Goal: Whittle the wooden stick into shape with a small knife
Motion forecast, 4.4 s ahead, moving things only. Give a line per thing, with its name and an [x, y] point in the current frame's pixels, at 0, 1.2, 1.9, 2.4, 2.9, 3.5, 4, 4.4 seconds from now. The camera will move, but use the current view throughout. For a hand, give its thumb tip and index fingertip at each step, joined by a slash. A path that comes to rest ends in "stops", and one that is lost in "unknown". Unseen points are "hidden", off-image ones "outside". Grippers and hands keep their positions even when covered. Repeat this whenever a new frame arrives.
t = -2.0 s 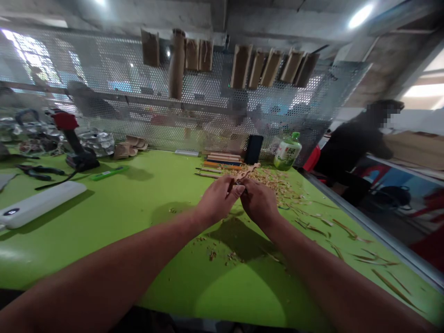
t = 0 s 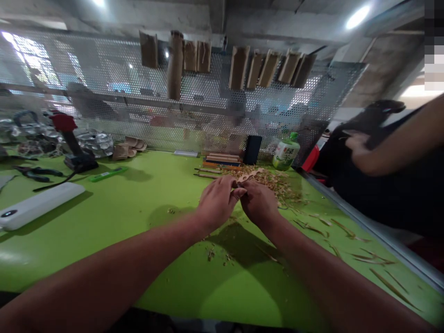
carved wooden stick: [244, 179] [242, 180] [243, 181] [240, 178] [239, 176] [236, 179] stops
orange and black utility knife: hidden hidden hidden hidden [240, 185] [248, 183] stops
right hand: [238, 189]/[236, 192] [238, 189]/[237, 197] [240, 191]/[240, 197] [240, 187]/[240, 188] [244, 186]/[240, 181] [242, 186]/[241, 186] stops

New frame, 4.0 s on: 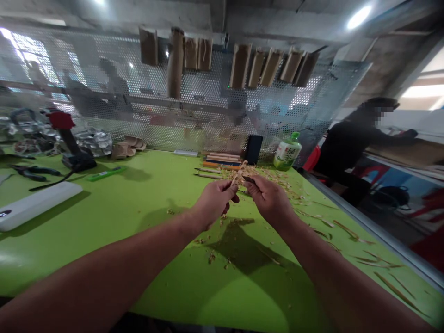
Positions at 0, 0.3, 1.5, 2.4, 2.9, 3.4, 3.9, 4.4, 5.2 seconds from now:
carved wooden stick: [237, 178] [237, 179] [237, 179] [239, 178] [239, 181] [240, 179] [243, 179] [246, 180] [248, 181]
orange and black utility knife: [250, 181] [250, 183] [248, 183] [248, 183] [257, 204] [255, 197] [250, 189] stops
left hand: [240, 186]/[241, 194] [240, 188]/[240, 195] [240, 188]/[238, 197] [240, 187]/[237, 202] [239, 189]/[233, 202] [239, 187]/[236, 199] [240, 187]/[245, 186] [242, 187]/[247, 186] [245, 189]/[247, 195]
right hand: [245, 184]/[243, 186] [244, 185]/[244, 190] [243, 185]/[244, 190] [243, 184]/[246, 192] [241, 187]/[249, 200] [245, 186]/[246, 196] [244, 189]/[241, 191] [246, 190]/[245, 197] [250, 189]/[249, 190]

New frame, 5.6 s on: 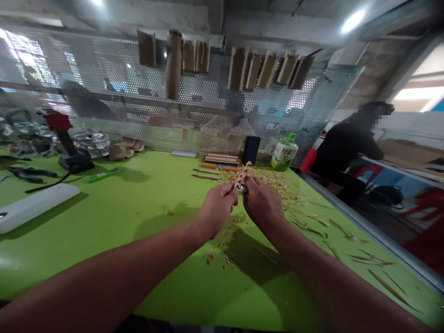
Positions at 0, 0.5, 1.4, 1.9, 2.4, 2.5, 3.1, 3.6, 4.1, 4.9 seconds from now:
orange and black utility knife: [243, 189] [250, 188] [245, 190] [246, 185] [246, 185] [246, 185] [246, 186] [253, 203] [255, 203] [248, 183]
left hand: [239, 191]/[238, 199] [234, 186]/[237, 189] [231, 185]/[233, 185] [237, 190]/[239, 192] [238, 190]/[238, 193] [238, 190]/[238, 194] [239, 189]/[235, 198] [240, 190]/[235, 199] [242, 191]/[240, 197] [240, 190]/[239, 195]
right hand: [246, 187]/[242, 180] [239, 189]/[248, 194] [238, 191]/[233, 189] [241, 187]/[244, 195] [241, 187]/[244, 194] [241, 186]/[244, 194] [240, 186]/[246, 197] [239, 187]/[246, 200] [244, 187]/[249, 201] [243, 185]/[249, 194]

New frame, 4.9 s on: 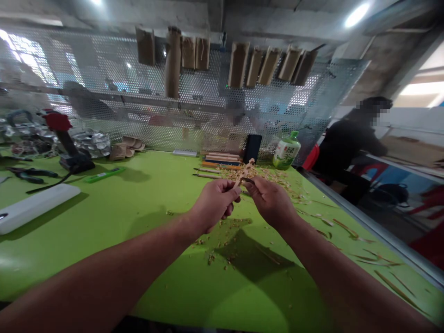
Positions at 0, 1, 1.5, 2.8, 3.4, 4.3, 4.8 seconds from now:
orange and black utility knife: [250, 182] [256, 204] [256, 211] [248, 184] [248, 185] [254, 196] [249, 188]
left hand: [241, 189]/[240, 195] [241, 189]/[237, 197] [238, 188]/[233, 193] [242, 188]/[239, 193] [236, 189]/[235, 188] [243, 188]/[241, 189] [242, 184]/[243, 180]
right hand: [245, 184]/[251, 194] [240, 186]/[248, 200] [241, 196]/[250, 210] [247, 185]/[247, 187] [245, 182]/[244, 181] [244, 186]/[245, 190] [243, 188]/[237, 185]

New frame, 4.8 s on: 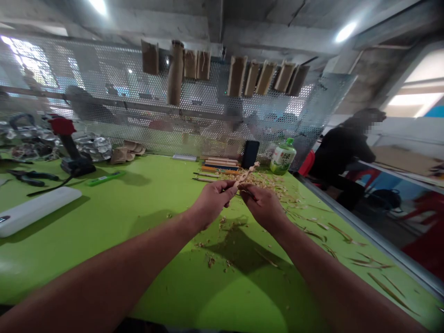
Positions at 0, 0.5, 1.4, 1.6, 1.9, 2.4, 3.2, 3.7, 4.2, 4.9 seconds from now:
carved wooden stick: [241, 179] [243, 183] [241, 184] [238, 183] [237, 181] [240, 184] [237, 185] [229, 177] [236, 181] [234, 186]
orange and black utility knife: [248, 192] [248, 194] [247, 190] [244, 189] [245, 192] [246, 193] [245, 204] [254, 200] [261, 194] [258, 198]
left hand: [241, 189]/[242, 185] [244, 189]/[245, 186] [241, 194]/[245, 197] [239, 194]/[242, 196] [237, 193]/[239, 196] [240, 196]/[243, 198] [239, 194]/[238, 198] [230, 184]/[232, 190] [234, 191]/[236, 191] [224, 187]/[235, 184]
right hand: [242, 193]/[236, 189] [245, 195]/[236, 190] [247, 191]/[244, 188] [246, 190]/[242, 186] [244, 193]/[238, 190] [247, 195]/[242, 196] [241, 209]/[235, 213] [241, 191]/[239, 190] [252, 182]/[249, 178] [241, 190]/[244, 194]

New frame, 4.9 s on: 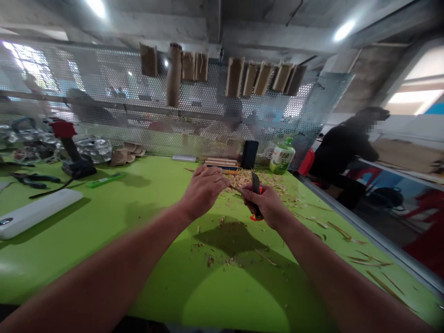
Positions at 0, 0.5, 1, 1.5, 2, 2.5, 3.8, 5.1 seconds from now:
carved wooden stick: [232, 186] [222, 169] [225, 165] [252, 183] [236, 169] [234, 171] [236, 168] [221, 153]
orange and black utility knife: [256, 197] [249, 204] [254, 199] [256, 197] [245, 190] [243, 193] [244, 191] [244, 211]
left hand: [223, 187]/[234, 184] [234, 187]/[237, 187] [225, 183]/[229, 186] [245, 208]/[241, 212] [233, 191]/[234, 193] [234, 191]/[232, 196] [234, 191]/[231, 195] [225, 181]/[226, 180]

